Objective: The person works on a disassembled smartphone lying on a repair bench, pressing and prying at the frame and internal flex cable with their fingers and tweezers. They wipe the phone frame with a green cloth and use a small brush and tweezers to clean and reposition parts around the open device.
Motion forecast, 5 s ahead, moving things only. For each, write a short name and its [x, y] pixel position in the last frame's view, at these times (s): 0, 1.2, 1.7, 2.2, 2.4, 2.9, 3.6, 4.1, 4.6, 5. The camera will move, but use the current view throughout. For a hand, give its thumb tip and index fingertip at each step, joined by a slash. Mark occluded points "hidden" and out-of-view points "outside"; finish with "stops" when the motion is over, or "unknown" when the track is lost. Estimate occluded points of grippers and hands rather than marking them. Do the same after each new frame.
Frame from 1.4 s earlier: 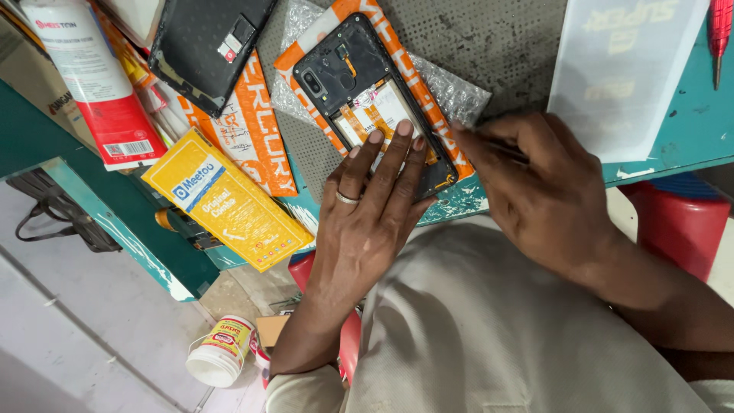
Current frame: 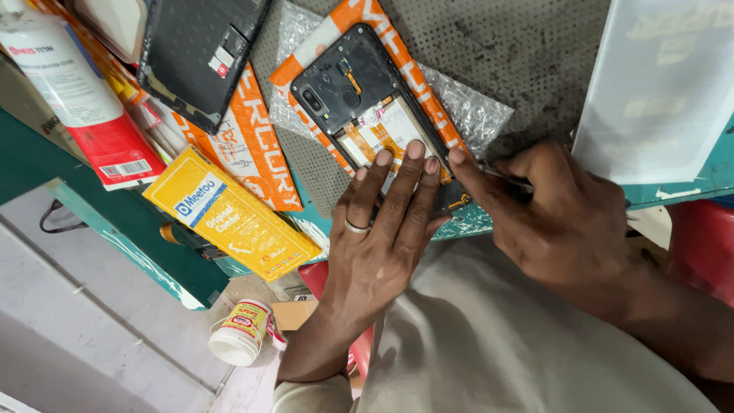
right hand: [506, 200]/[458, 155] [503, 198]/[457, 151] [501, 193]/[454, 150] [500, 191]/[456, 151] [500, 190]/[452, 150] [501, 195]/[454, 154] [502, 193]/[456, 147] [501, 191]/[455, 150] [495, 186]/[451, 141] [504, 193]/[455, 145]

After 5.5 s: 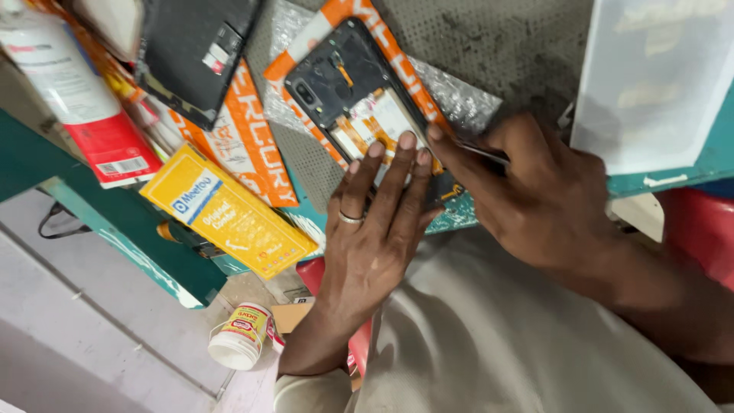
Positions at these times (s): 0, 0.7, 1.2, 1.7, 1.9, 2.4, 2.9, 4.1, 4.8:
bubble wrap sleeve: [383, 89] [383, 89] [383, 89] [383, 89] [383, 89] [371, 86] [369, 84] [368, 90] [368, 90]
metal tweezers: [491, 157] [566, 139] [566, 148] [543, 140] [535, 144] [513, 119] [486, 101] [487, 110] [478, 106]
left hand: [435, 206]/[423, 154] [432, 152]/[434, 127] [368, 148]/[359, 135] [181, 287]/[168, 306] [149, 316]/[134, 331] [419, 196]/[367, 143] [448, 192]/[410, 115] stops
right hand: [484, 172]/[439, 137] [538, 135]/[538, 90] [536, 141]/[536, 103] [511, 137]/[506, 99] [500, 139]/[487, 105] [478, 126]/[440, 98] [469, 125]/[427, 80] [460, 124]/[421, 81] [453, 118]/[403, 59]

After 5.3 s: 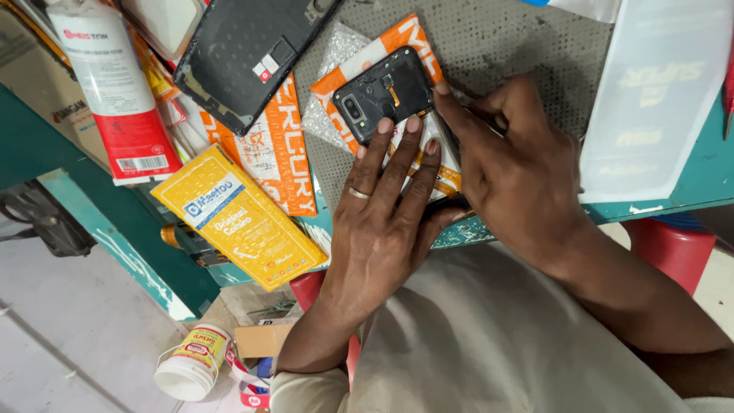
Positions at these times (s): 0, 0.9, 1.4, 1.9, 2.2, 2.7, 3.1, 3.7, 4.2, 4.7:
metal tweezers: [493, 126] [500, 124] [487, 118] [490, 104] [540, 87] [524, 138] stops
green and black brush: hidden hidden hidden hidden hidden outside [686, 105] [503, 172] [555, 232] [488, 125]
left hand: [459, 215]/[434, 146] [457, 209]/[430, 143] [458, 211]/[430, 143] [458, 210]/[429, 140] [456, 207]/[429, 139] [458, 203]/[425, 139] stops
right hand: [471, 136]/[440, 91] [466, 132]/[435, 86] [452, 124]/[429, 83] [452, 109]/[426, 67] [492, 69]/[480, 41] outside [677, 140]/[671, 97] [511, 186]/[483, 137] [545, 237]/[528, 199] [493, 140]/[459, 83]

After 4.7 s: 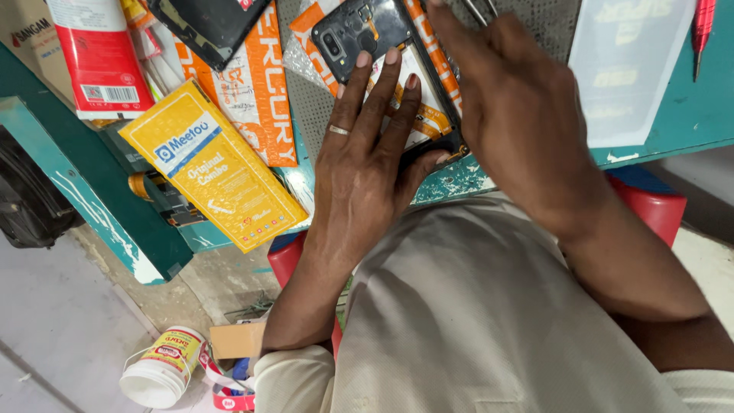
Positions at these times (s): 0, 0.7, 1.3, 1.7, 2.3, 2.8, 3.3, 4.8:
disassembled black smartphone: [390, 78] [389, 80] [390, 78] [392, 78] [372, 87] [360, 100] [362, 95] [373, 88]
orange and white packet: [387, 71] [387, 71] [387, 71] [387, 71] [380, 72] [371, 88] [373, 84] [383, 79]
green and black brush: [470, 46] [557, 197] [555, 197] outside outside stops
left hand: [446, 152]/[414, 83] [443, 153]/[409, 82] [442, 149]/[409, 80] [458, 137]/[357, 67] [380, 166]/[353, 39] [360, 170]/[353, 69] [395, 140]/[400, 71] [400, 135]/[416, 66]
right hand: [476, 83]/[443, 12] [552, 219]/[523, 173] [579, 230]/[562, 199] [727, 56]/outside [497, 82]/[509, 52] unknown

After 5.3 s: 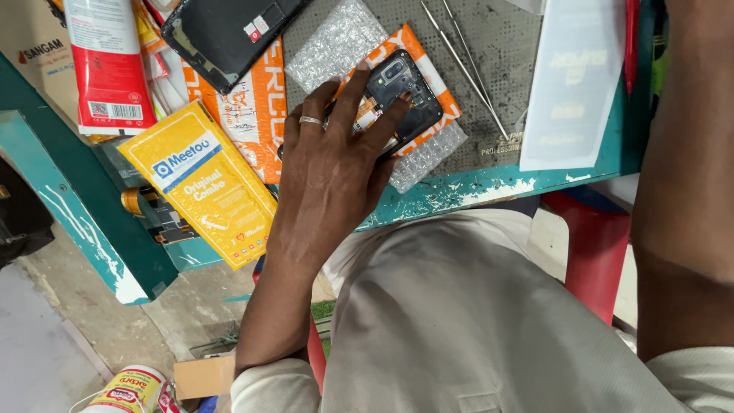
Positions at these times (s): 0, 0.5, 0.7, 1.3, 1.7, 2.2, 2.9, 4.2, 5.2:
metal tweezers: [467, 67] [467, 67] [464, 52] [470, 109] [471, 107] [465, 93] [452, 90] [451, 94] [470, 114]
left hand: [392, 160]/[404, 99] [389, 159]/[401, 99] [389, 164]/[399, 103] [377, 147]/[418, 103] [388, 152]/[417, 104] [392, 158]/[412, 109] stops

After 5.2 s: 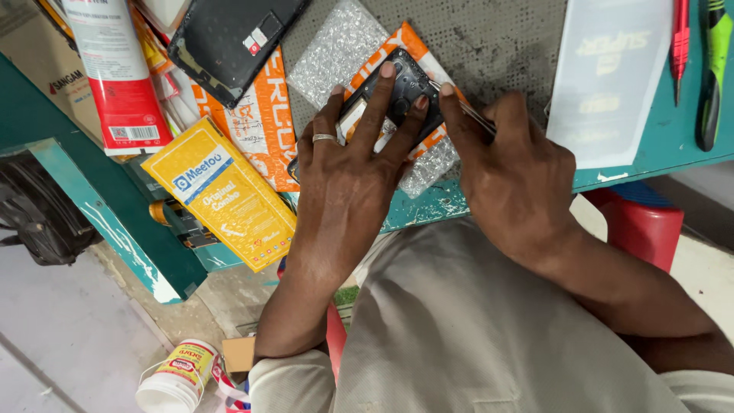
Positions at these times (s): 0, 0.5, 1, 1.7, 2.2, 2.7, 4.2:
right hand: [480, 144]/[449, 96] [482, 151]/[449, 100] [473, 148]/[443, 91] [473, 146]/[434, 87] [468, 141]/[432, 81] stops

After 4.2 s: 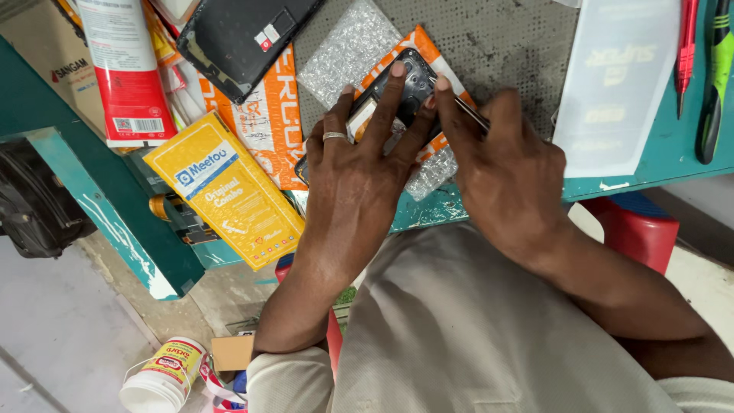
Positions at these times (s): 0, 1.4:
metal tweezers: [476, 117] [463, 96]
right hand: [475, 146]/[441, 85] [458, 123]/[432, 66]

